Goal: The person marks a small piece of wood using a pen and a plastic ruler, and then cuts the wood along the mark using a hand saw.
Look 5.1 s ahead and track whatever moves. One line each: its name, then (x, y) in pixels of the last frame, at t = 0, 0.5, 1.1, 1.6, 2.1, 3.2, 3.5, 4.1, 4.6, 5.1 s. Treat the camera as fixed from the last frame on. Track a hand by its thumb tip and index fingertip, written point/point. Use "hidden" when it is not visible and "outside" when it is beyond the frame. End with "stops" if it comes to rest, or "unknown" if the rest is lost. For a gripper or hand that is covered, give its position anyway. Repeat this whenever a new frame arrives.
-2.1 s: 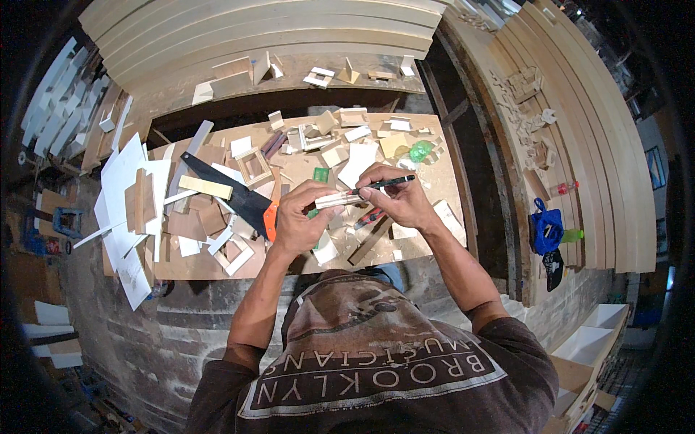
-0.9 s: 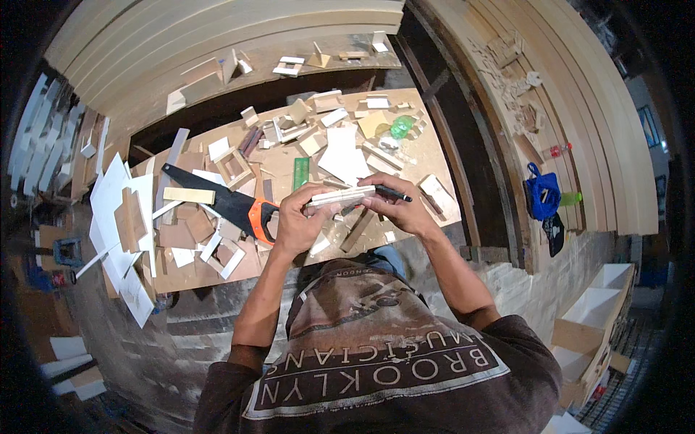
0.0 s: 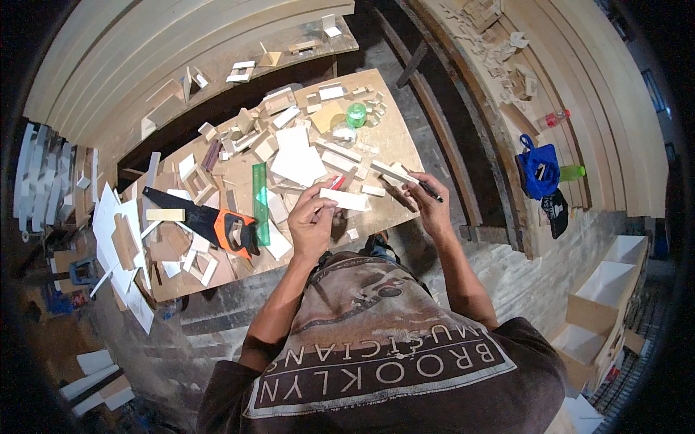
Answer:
black pen: (429, 190) (412, 197) (388, 198) (399, 191) (412, 183) hidden hidden hidden (358, 191) (421, 191)
green plastic ruler: (261, 204) (261, 204) (261, 204) (261, 204) (261, 204) (261, 204) (259, 205) (260, 202) (310, 206) (392, 202)
small pale wood strip: (344, 200) (344, 195) (330, 206) (335, 216) hidden (215, 203) (208, 204) (213, 191) (302, 159) (381, 157)
small pale wood strip: (394, 174) (381, 198) (365, 201) (373, 193) (386, 186) (325, 214) (325, 214) (325, 214) hidden hidden
left hand: (332, 204)/(336, 202) (340, 200)/(337, 193) (327, 212)/(326, 211) (333, 224)/(331, 224) (330, 216)/(323, 220) (215, 218)/(205, 206) (209, 222)/(201, 204) (211, 207)/(209, 196) (291, 181)/(291, 160) (366, 181)/(361, 161)
right hand: (410, 184)/(408, 177) (399, 196)/(396, 191) (380, 200)/(375, 193) (390, 193)/(385, 187) (403, 188)/(402, 180) (260, 206)/(271, 192) (264, 201)/(275, 185) (267, 202)/(276, 184) (343, 222)/(344, 187) (395, 217)/(407, 184)

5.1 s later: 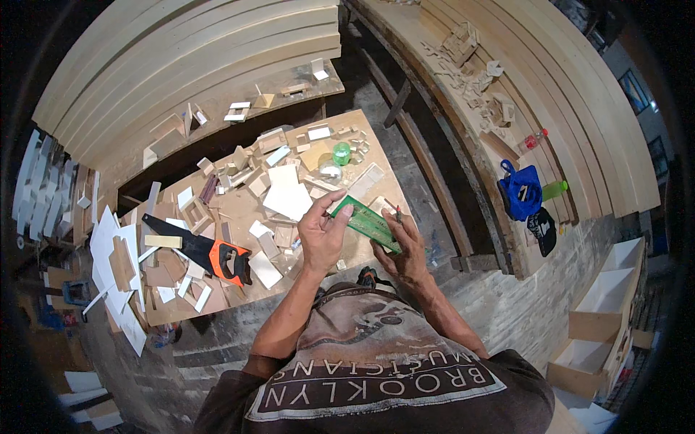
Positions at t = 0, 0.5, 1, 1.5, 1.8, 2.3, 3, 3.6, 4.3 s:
black pen: (399, 217) (400, 212) (391, 209) (387, 209) (387, 210) (386, 210) (352, 200) (349, 205) (360, 217)
green plastic ruler: (367, 222) (371, 219) (359, 216) (352, 218) (352, 219) (351, 219) (354, 228) (351, 229) (344, 223)
small pale wood strip: (359, 187) (364, 178) (350, 177) (344, 179) (344, 180) (342, 181) (338, 185) stops
left hand: (347, 208)/(342, 191) (348, 204)/(342, 186) (338, 205)/(330, 188) (332, 207)/(326, 191) (331, 207)/(326, 192) (329, 205)/(325, 191) (327, 206)/(324, 193) (323, 208)/(320, 194) (321, 205)/(318, 193)
right hand: (376, 242)/(384, 211) (377, 240)/(386, 208) (370, 239)/(376, 205) (366, 237)/(372, 206) (368, 238)/(372, 206) (368, 239)/(371, 206) (360, 210)/(352, 197) (361, 216)/(350, 201) (361, 221)/(353, 206)

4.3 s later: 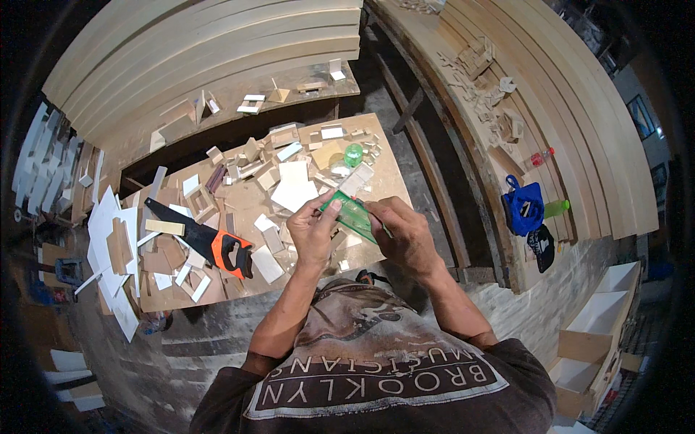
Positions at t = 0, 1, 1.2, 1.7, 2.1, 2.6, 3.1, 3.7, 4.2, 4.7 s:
green plastic ruler: (359, 222) (363, 232) (363, 231) (362, 232) (354, 225) (400, 234) (398, 248) (406, 234) (389, 233) (373, 235)
small pale wood strip: (353, 183) (353, 186) (356, 185) (350, 184) (344, 190) (287, 239) stops
small pale wood strip: hidden hidden hidden hidden hidden (337, 242) (337, 242) (346, 239) (339, 220) (343, 212)
left hand: (336, 204)/(333, 191) (334, 206)/(332, 193) (339, 205)/(338, 192) (332, 205)/(331, 192) (327, 205)/(326, 195) (279, 245)/(279, 235) (321, 250)/(319, 243) (335, 244)/(336, 238) (345, 230)/(338, 208) (343, 221)/(342, 202)
right hand: (375, 222)/(369, 207) (376, 227)/(367, 212) (375, 223)/(367, 210) (385, 227)/(375, 213) (371, 255)/(374, 220) (407, 258)/(415, 236) (404, 272)/(412, 250) (403, 260)/(414, 236) (397, 256)/(400, 227) (388, 259)/(388, 226)

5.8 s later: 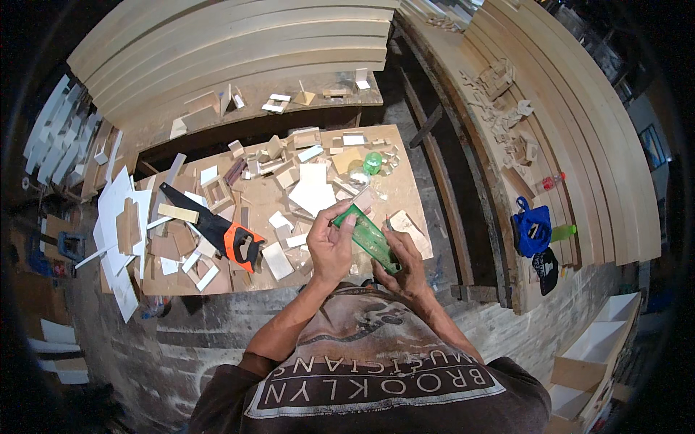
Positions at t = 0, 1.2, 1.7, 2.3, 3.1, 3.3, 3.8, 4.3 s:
green plastic ruler: (369, 237) (368, 237) (368, 239) (368, 241) (367, 240) (367, 239) (370, 249) (369, 253)
right hand: (379, 262)/(385, 227) (378, 261)/(382, 226) (378, 263)/(382, 229) (380, 264)/(383, 231) (378, 264)/(383, 232) (386, 256)/(390, 230) (376, 238)/(375, 223) (376, 239)/(371, 224)

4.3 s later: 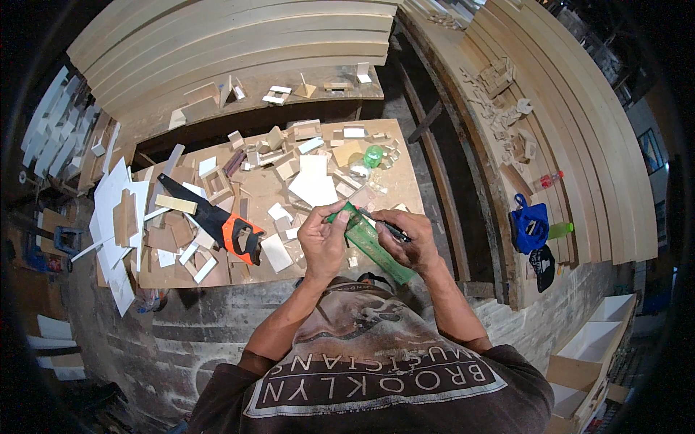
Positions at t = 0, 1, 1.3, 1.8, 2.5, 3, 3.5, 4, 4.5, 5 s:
black pen: (388, 227) (404, 232) (398, 229) (389, 229) (401, 233) (381, 227) (384, 220) hidden hidden hidden
green plastic ruler: (371, 243) (373, 237) (371, 236) (371, 241) (370, 240) (376, 254) (354, 241) (359, 244) (323, 239) (275, 212)
small pale wood strip: (359, 199) (368, 198) (369, 197) (363, 197) (357, 193) (360, 201) (337, 199) (298, 215) (237, 238) (239, 234)
left hand: (344, 213)/(344, 203) (351, 213)/(349, 201) (351, 210)/(348, 200) (348, 210)/(349, 199) (342, 205)/(342, 194) (344, 212)/(344, 201) (326, 211)/(326, 200) (292, 229)/(291, 209) (236, 245)/(234, 233) (239, 244)/(234, 235)
right hand: (378, 230)/(374, 214) (396, 236)/(396, 223) (391, 233)/(390, 219) (383, 230)/(378, 218) (391, 238)/(385, 221) (373, 229)/(369, 215) (378, 247)/(377, 222) (372, 269)/(375, 239) (338, 261)/(339, 232) (289, 227)/(285, 207)

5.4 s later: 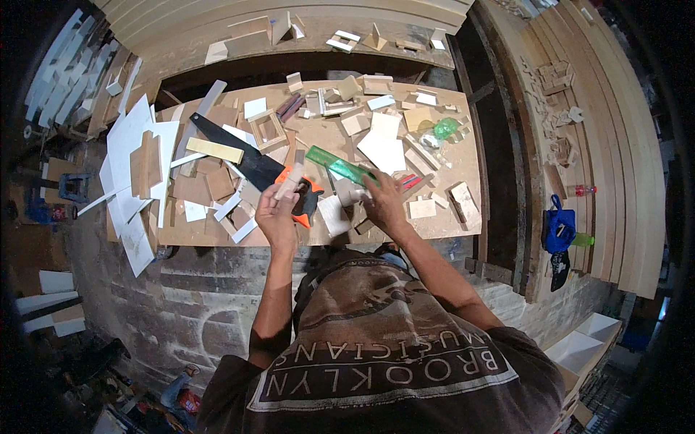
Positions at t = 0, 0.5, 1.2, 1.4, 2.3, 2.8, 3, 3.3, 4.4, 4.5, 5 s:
hand saw with orange handle: (258, 168) (258, 168) (256, 160) (254, 156) (559, 234) (540, 273) (541, 271) (542, 261) (514, 243) (512, 243) (497, 248)
small pale wood strip: (290, 182) (243, 206) (245, 207) (249, 194) (433, 203) (474, 205) (464, 205) (455, 203) (471, 198) stops
small wooden box piece: (464, 205) (464, 205) (464, 205) (464, 205) (464, 205) (453, 192) (442, 194) (427, 196) (429, 202) stops
left hand: (288, 193)/(282, 185) (241, 215)/(235, 209) (247, 220)/(241, 214) (246, 217)/(244, 213) (429, 207)/(426, 198) (470, 206)/(469, 200) (458, 209)/(457, 201) (451, 207)/(450, 199) (466, 197)/(464, 188) stops
right hand: (367, 198)/(366, 179) (330, 202)/(333, 194) (300, 179)/(305, 170) (296, 176)/(298, 159) (558, 283)/(563, 265) (541, 307)/(543, 296) (541, 306)/(543, 295) (542, 298)/(545, 286) (506, 288)/(513, 274) (503, 288)/(512, 275) (487, 296)/(496, 284)

